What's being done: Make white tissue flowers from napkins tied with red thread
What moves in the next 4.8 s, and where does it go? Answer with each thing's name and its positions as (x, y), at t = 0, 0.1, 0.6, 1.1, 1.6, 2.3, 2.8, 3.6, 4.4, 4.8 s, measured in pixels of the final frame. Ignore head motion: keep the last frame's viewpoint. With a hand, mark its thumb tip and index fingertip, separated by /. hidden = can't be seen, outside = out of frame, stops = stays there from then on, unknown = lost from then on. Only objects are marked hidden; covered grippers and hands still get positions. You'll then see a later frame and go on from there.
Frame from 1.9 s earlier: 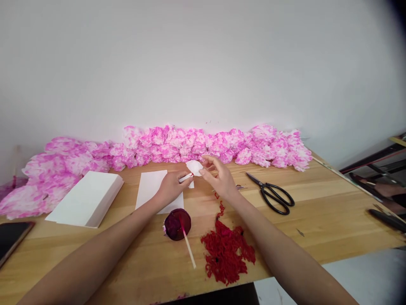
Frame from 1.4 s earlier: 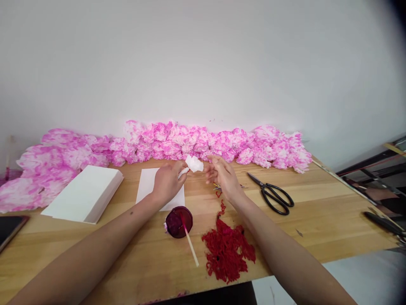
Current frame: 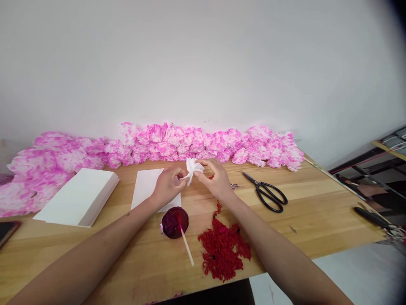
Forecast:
white tissue flower: (192, 169) (193, 175) (192, 174) (189, 168) (192, 171) (184, 164) (188, 168) stops
left hand: (187, 177)/(185, 180) (189, 178)/(187, 179) (192, 177)/(189, 185) (187, 174)/(185, 176) (190, 179)/(188, 179) (183, 169)/(183, 178) (187, 173)/(185, 181) (183, 171)/(183, 180) (184, 173)/(185, 177) (185, 175)/(187, 178)
right hand: (197, 171)/(196, 166) (196, 172)/(195, 170) (197, 171)/(195, 171) (195, 173)/(195, 171) (194, 175)/(191, 176) (196, 176)/(189, 173) (195, 177)/(190, 178) (194, 179)/(190, 180) (191, 185)/(184, 184) (195, 175)/(190, 170)

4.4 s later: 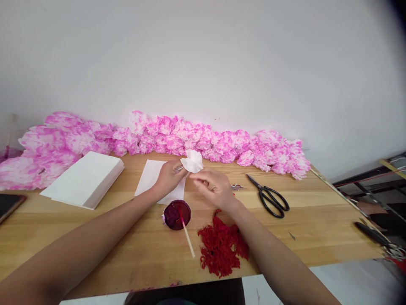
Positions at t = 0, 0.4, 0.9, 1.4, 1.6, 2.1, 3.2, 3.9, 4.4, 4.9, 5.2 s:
white tissue flower: (192, 162) (193, 164) (191, 164) (193, 168) (193, 167) (194, 170) (192, 167) (192, 167) (192, 170) (196, 174) (194, 175)
right hand: (197, 180)/(190, 178) (201, 171)/(196, 165) (200, 174)/(193, 172) (204, 167)/(203, 164) (203, 170)/(200, 171) (202, 170)/(201, 169) (207, 167)/(203, 166) (211, 163)/(207, 162) (198, 174)/(196, 178) (202, 169)/(201, 168) (196, 175)/(191, 176)

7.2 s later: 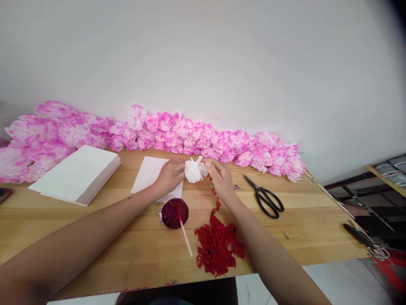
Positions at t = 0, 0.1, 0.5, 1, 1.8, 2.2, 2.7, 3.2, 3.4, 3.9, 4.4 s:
left hand: (191, 169)/(189, 176) (191, 170)/(188, 178) (190, 171)/(188, 178) (191, 172)/(189, 180) (194, 171)/(195, 174) (194, 174)/(196, 175) (194, 178)/(196, 176) (195, 172)/(193, 176) (193, 170)/(193, 172) (192, 172)/(192, 176) (196, 175)/(194, 180)
right hand: (206, 162)/(200, 165) (202, 165)/(198, 165) (198, 174)/(192, 170) (200, 166)/(196, 169) (207, 163)/(203, 162) (198, 172)/(192, 167) (194, 178)/(187, 170) (200, 168)/(195, 165) (198, 170)/(194, 163) (195, 175)/(192, 170) (196, 175)/(198, 175)

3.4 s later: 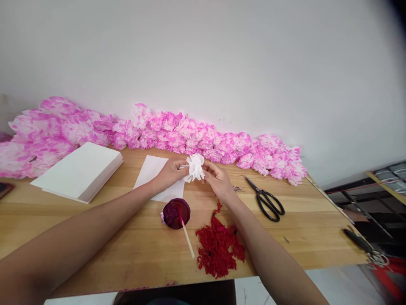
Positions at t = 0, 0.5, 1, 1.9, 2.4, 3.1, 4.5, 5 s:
white tissue flower: (195, 168) (197, 170) (201, 173) (199, 169) (198, 167) (197, 172) (188, 163) (181, 153)
left hand: (196, 170)/(195, 173) (194, 172)/(194, 176) (198, 176)/(196, 181) (198, 171)/(196, 167) (196, 169)/(194, 168) (194, 172)/(195, 171) (180, 170)/(178, 180) (175, 163)/(172, 173)
right hand: (201, 170)/(196, 164) (197, 176)/(195, 171) (198, 175)/(200, 175) (198, 172)/(197, 167) (200, 173)/(200, 168) (200, 174)/(202, 176) (211, 160)/(207, 157) (198, 173)/(198, 182)

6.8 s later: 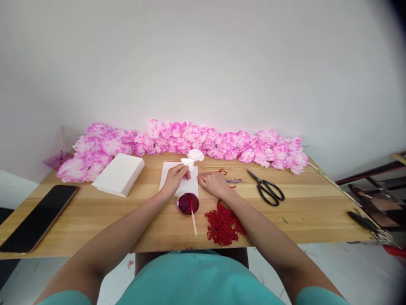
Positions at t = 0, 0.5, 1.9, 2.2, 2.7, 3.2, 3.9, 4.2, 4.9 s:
white tissue flower: (192, 158) (192, 158) (193, 157) (192, 162) (193, 166) (194, 168) (192, 165) stops
right hand: (199, 176)/(203, 183) (199, 176)/(203, 182) (200, 182)/(197, 188) (192, 173)/(191, 166) (198, 169)/(193, 166) (198, 169)/(194, 166) (199, 170)/(194, 160) (199, 169)/(195, 163) (202, 165)/(197, 164)

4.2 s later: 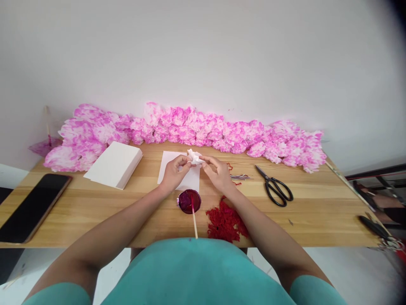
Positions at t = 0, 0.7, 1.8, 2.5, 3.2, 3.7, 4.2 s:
white tissue flower: (194, 158) (195, 158) (198, 161) (199, 163) (199, 164) (199, 162) (202, 165)
left hand: (191, 163)/(191, 164) (192, 162)/(190, 163) (198, 169)/(196, 167) (195, 167)/(195, 170) (197, 167)/(190, 177) (194, 164)/(188, 176) (197, 166)/(193, 178)
right hand: (202, 164)/(198, 157) (206, 160)/(201, 158) (201, 166)/(196, 165) (200, 165)/(198, 161) (202, 163)/(200, 162) (205, 161)/(203, 163) (206, 159)/(204, 165)

